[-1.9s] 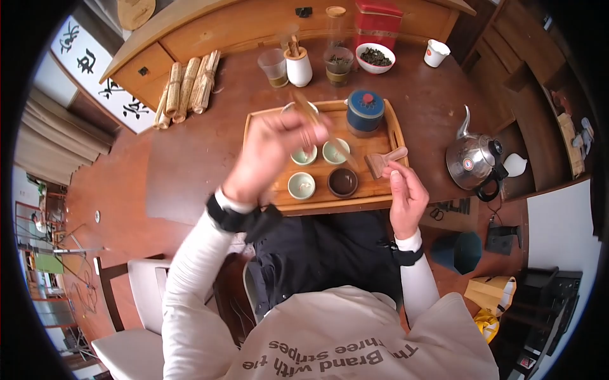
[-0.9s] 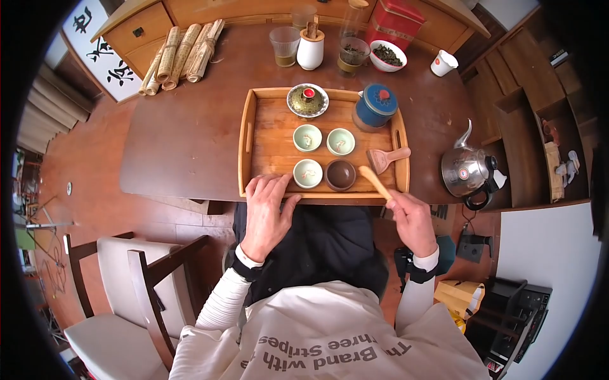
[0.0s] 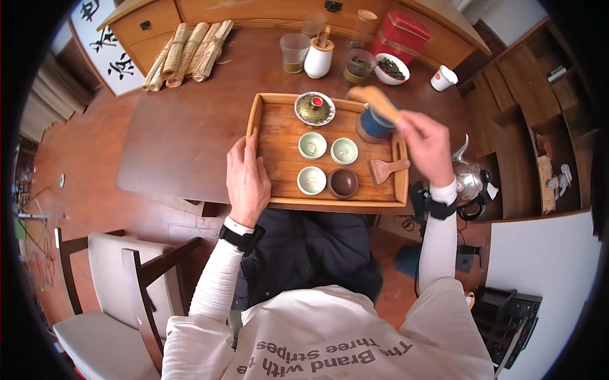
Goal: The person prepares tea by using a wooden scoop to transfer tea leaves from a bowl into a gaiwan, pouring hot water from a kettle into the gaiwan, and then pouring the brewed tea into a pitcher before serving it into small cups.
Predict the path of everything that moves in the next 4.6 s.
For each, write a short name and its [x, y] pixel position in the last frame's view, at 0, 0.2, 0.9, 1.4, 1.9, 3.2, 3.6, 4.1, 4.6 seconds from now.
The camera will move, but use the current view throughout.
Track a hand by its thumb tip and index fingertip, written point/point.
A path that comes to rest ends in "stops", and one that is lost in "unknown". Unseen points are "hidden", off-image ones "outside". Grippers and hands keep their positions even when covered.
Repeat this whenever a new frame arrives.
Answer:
bamboo tea tongs: [383, 105] [424, 88] [410, 57] [391, 59] [371, 42] [355, 60] [358, 63] [369, 5] [447, 147]
clear cup with tea leaves: [359, 66] [359, 66] [359, 66] [359, 66] [357, 66] [355, 43] stops
left hand: [258, 162]/[253, 135] [259, 160]/[255, 134] [261, 160]/[259, 133] [260, 160]/[257, 134] [260, 160]/[255, 134] [260, 161]/[254, 134] [259, 161]/[252, 134] [259, 161]/[252, 135] [265, 120]/[265, 89]
right hand: [399, 123]/[397, 116] [426, 109]/[416, 110] [400, 71]/[395, 75] [385, 72]/[381, 71] [372, 60]/[373, 66] [362, 72]/[366, 75] [361, 76]/[368, 76] [367, 21]/[369, 25] [428, 143]/[419, 143]

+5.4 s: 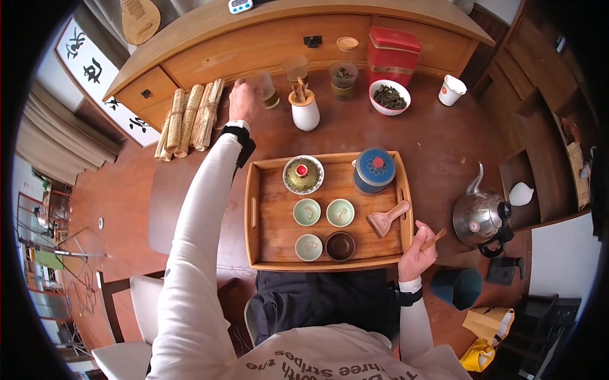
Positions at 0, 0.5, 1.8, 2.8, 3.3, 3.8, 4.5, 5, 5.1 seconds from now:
bamboo tea tongs: [431, 241] [432, 242] [434, 243] [432, 238] [431, 233] [431, 234] [435, 231] [437, 232] [440, 231]
clear plastic cup with yellowish base: [264, 90] [278, 78] [283, 86] [277, 80] stops
white ceramic utensil holder: [304, 112] [304, 112] [304, 112] [307, 114] [312, 122] stops
left hand: [260, 92]/[258, 89] [272, 83]/[271, 69] [292, 72]/[295, 70] [314, 116]/[299, 90] [315, 121]/[303, 101] [320, 125]/[303, 99] [246, 200]/[240, 195] [252, 242]/[241, 220] [251, 242]/[241, 221]

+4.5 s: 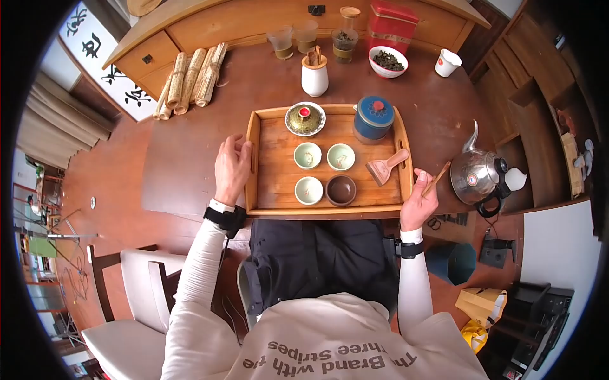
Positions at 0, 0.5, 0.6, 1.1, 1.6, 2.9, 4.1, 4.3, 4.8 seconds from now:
left hand: [247, 145]/[240, 141] [250, 187]/[241, 163] [250, 186]/[241, 163] [248, 187]/[242, 167] [247, 189]/[247, 168] [248, 188]/[247, 170] [248, 185]/[251, 174] stops

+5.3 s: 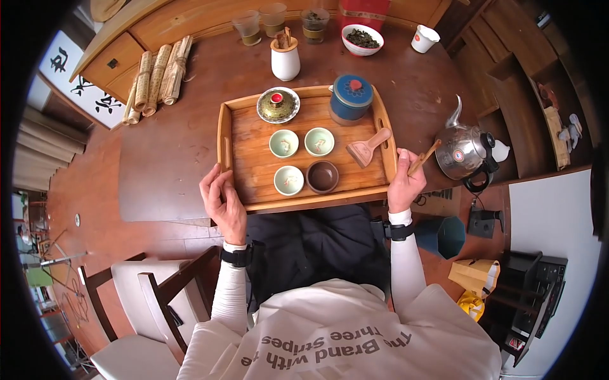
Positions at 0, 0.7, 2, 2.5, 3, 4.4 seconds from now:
bamboo tea tongs: [423, 158] [424, 157] [238, 217] [309, 229] [319, 233] [321, 237]
left hand: [226, 180]/[230, 172] [226, 181]/[229, 173] [238, 205]/[261, 219] [317, 226]/[338, 224] [324, 231]/[341, 228] [330, 249]/[339, 234]
right hand: [405, 152]/[399, 151] [404, 152]/[399, 150] [374, 165]/[377, 156] [323, 238]/[314, 240] [331, 239]/[317, 238] [331, 246]/[320, 247]

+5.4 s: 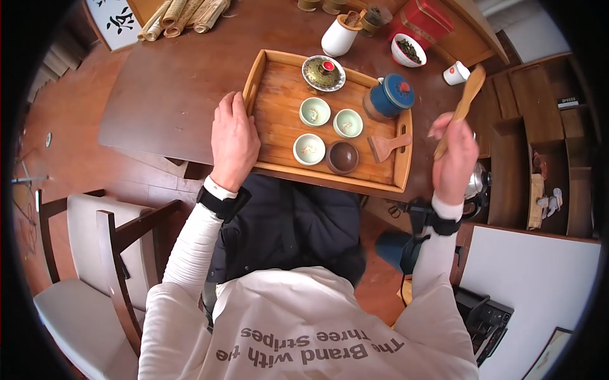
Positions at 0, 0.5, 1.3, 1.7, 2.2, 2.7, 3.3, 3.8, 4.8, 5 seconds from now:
bamboo tea tongs: [460, 112] outside [361, 0] [361, 3] [355, 13] [354, 15] [352, 10] [374, 27] [244, 103] [243, 100]
stainless steel gooseneck kettle: [478, 182] [478, 182] [478, 182] [478, 182] [478, 182] [478, 182] [478, 182] [478, 182] [460, 177] [461, 175]
left hand: [247, 119]/[239, 92] [248, 119]/[239, 95] [247, 119]/[239, 96] [247, 119]/[240, 98] [248, 120]/[239, 97] [248, 119]/[239, 96] [248, 120]/[239, 98] [263, 118]/[237, 87] [246, 120]/[236, 104] [247, 117]/[238, 105]
right hand: [456, 119]/[435, 121] outside [350, 6]/[356, 6] [351, 5]/[360, 10] [348, 8]/[353, 5] [394, 2]/outside [356, 1]/outside [418, 15]/[421, 5] [464, 196]/[459, 198] [475, 198]/[463, 199]

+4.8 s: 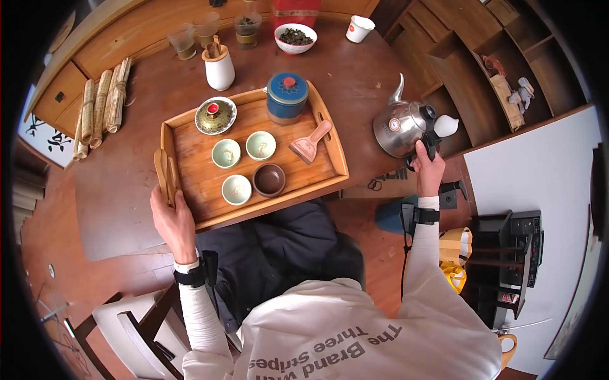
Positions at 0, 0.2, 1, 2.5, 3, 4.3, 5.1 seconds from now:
stainless steel gooseneck kettle: [402, 129] [401, 127] [409, 121] [340, 148] [325, 138] [240, 161] [270, 107]
right hand: [419, 144]/[416, 148] [430, 141]/[418, 148] [477, 134]/[454, 156] [355, 120]/[388, 137] [336, 129]/[357, 125] [276, 224]/[305, 169] [292, 166]/[330, 111]

